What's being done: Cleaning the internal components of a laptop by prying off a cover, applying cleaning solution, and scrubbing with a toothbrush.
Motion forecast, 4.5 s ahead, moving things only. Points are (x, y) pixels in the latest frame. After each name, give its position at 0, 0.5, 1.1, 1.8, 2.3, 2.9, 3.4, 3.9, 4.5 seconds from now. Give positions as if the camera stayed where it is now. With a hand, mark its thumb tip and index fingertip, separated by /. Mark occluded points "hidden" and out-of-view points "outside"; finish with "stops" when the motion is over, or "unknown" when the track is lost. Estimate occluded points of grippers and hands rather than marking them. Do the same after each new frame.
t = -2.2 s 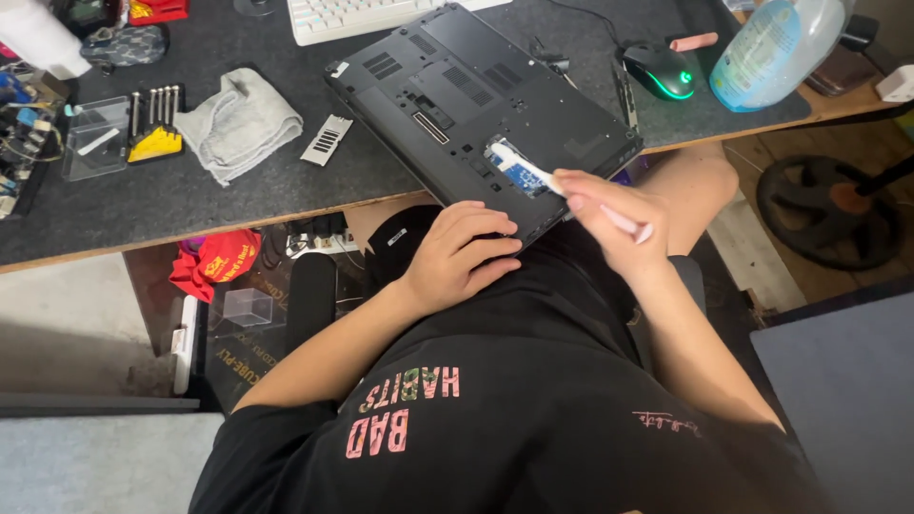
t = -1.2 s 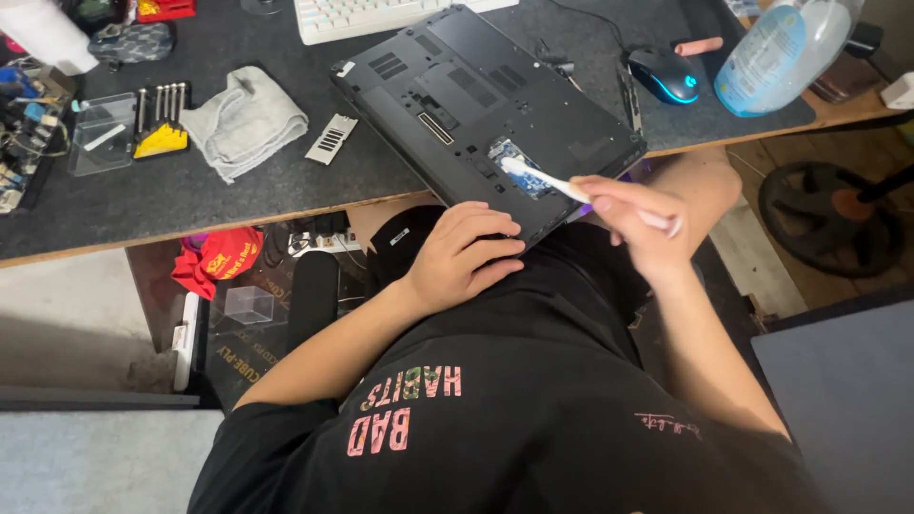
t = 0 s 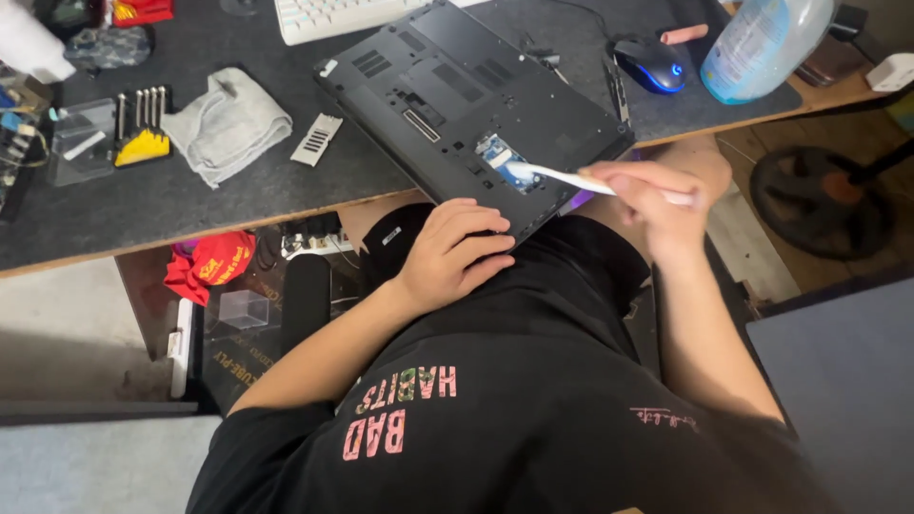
white and pink toothbrush: (600, 186) (592, 201) (585, 197) (590, 192) (562, 190) (578, 193) (575, 190) (607, 183) (549, 197)
right hand: (613, 181)/(597, 174) (607, 195)/(587, 188) (574, 197)/(563, 188) (589, 189)/(577, 180) (561, 194)/(550, 183) (576, 199)/(565, 187) (575, 195)/(563, 183) (614, 173)/(595, 169) (545, 209)/(534, 193)

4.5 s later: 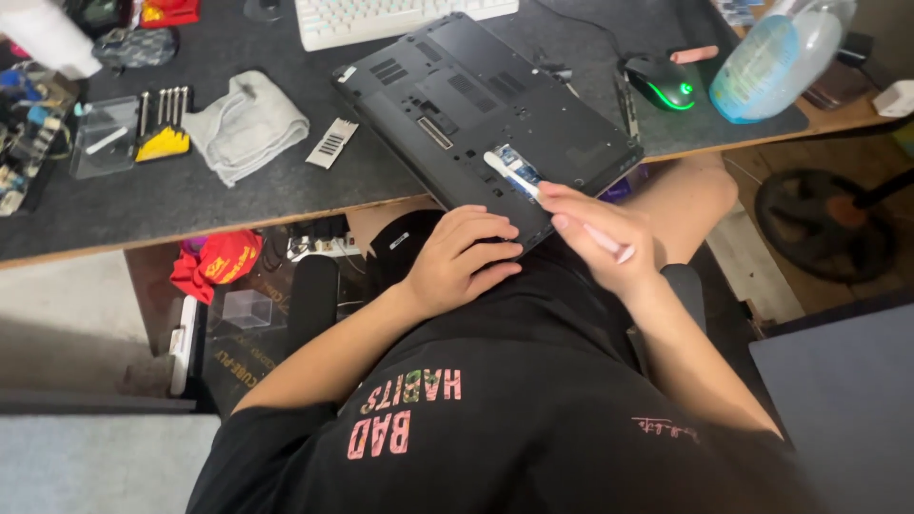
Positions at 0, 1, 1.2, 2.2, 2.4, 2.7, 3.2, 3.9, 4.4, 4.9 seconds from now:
white and pink toothbrush: (558, 206) (569, 196) (576, 201) (566, 205) (567, 192) (564, 191) (544, 204) (564, 210) (604, 216) (591, 209)
right hand: (554, 216)/(543, 201) (566, 206)/(555, 193) (571, 207)/(561, 195) (561, 212)/(551, 198) (565, 201)/(554, 189) (557, 199)/(546, 185) (544, 209)/(535, 197) (565, 208)/(552, 202) (600, 201)/(588, 205) (593, 196)/(581, 199)

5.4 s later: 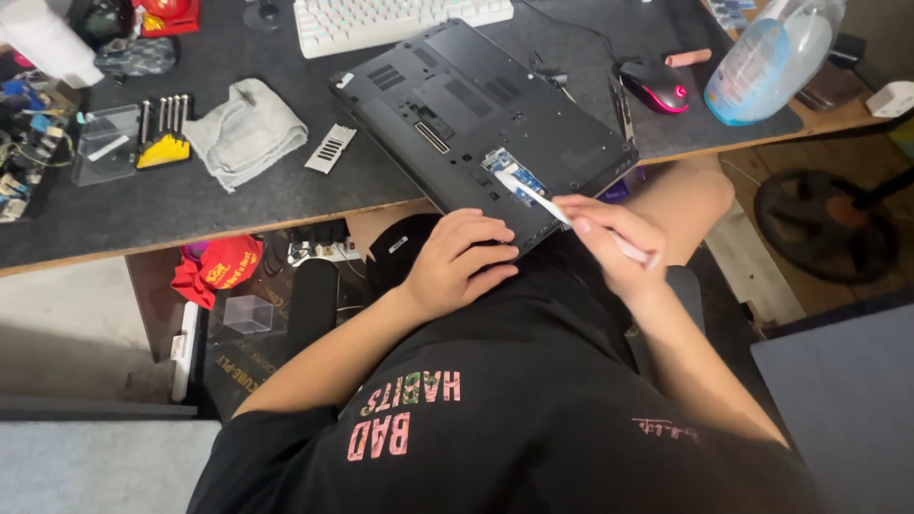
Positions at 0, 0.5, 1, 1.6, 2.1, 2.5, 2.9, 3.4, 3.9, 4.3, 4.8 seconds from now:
white and pink toothbrush: (574, 221) (586, 210) (572, 202) (593, 214) (576, 203) (576, 201) (567, 196) (580, 205) (591, 215) (591, 215) (568, 201)
right hand: (573, 216)/(562, 211) (577, 211)/(569, 201) (570, 207)/(561, 196) (588, 209)/(577, 202) (572, 206)/(561, 195) (571, 205)/(562, 194) (564, 204)/(556, 192) (569, 210)/(564, 197) (581, 214)/(572, 204) (581, 214)/(574, 204) (566, 206)/(558, 194)

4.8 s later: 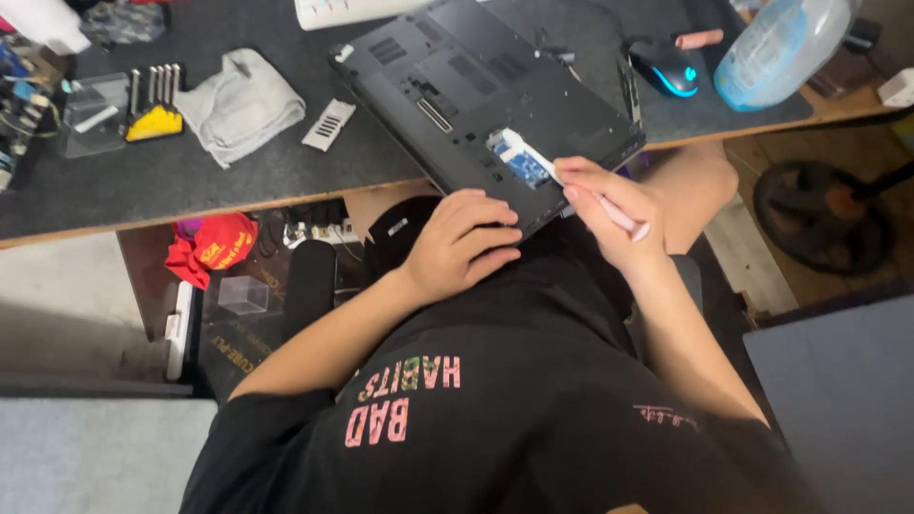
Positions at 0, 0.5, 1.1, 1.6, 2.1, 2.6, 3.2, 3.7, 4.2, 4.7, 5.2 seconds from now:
white and pink toothbrush: (574, 186) (599, 198) (598, 189) (589, 206) (625, 197) (582, 201) (558, 173) (558, 189) (571, 173) (556, 189) (569, 178)
right hand: (572, 191)/(564, 178) (591, 199)/(582, 188) (607, 189)/(593, 183) (584, 206)/(575, 196) (627, 190)/(612, 187) (575, 198)/(568, 187) (552, 183)/(544, 168) (560, 185)/(545, 176) (569, 174)/(553, 165) (557, 184)/(541, 182) (564, 177)/(548, 175)

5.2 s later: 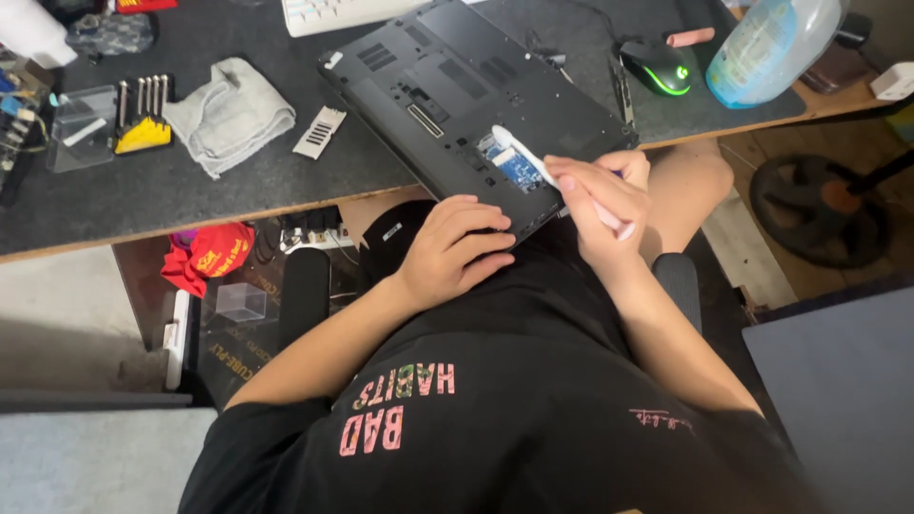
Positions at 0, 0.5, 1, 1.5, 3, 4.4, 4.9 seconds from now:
white and pink toothbrush: (563, 183) (555, 200) (582, 206) (577, 211) (579, 202) (616, 203) (582, 206)
right hand: (558, 182)/(542, 180) (553, 194)/(537, 192) (586, 195)/(568, 191) (585, 201)/(566, 198) (602, 194)/(577, 208) (642, 184)/(604, 203) (607, 195)/(577, 208)

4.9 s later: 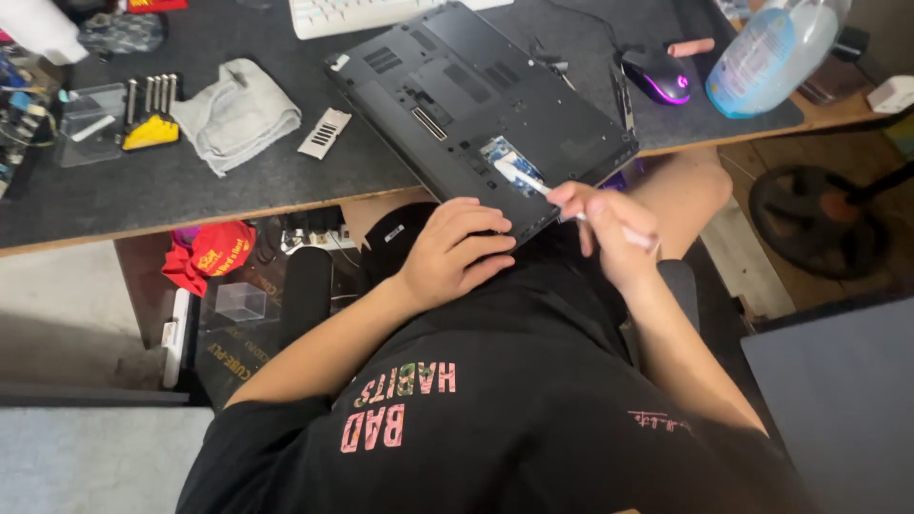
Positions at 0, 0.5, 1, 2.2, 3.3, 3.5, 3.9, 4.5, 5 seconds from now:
white and pink toothbrush: (577, 208) (593, 209) (613, 203) (580, 205) (585, 208) (614, 206) (614, 206) (579, 204) (588, 202)
right hand: (602, 198)/(572, 211) (613, 202)/(583, 215) (633, 189)/(598, 207) (598, 201)/(570, 214) (610, 200)/(579, 216) (626, 193)/(593, 212) (638, 190)/(601, 213) (596, 197)/(570, 207) (588, 200)/(567, 208)

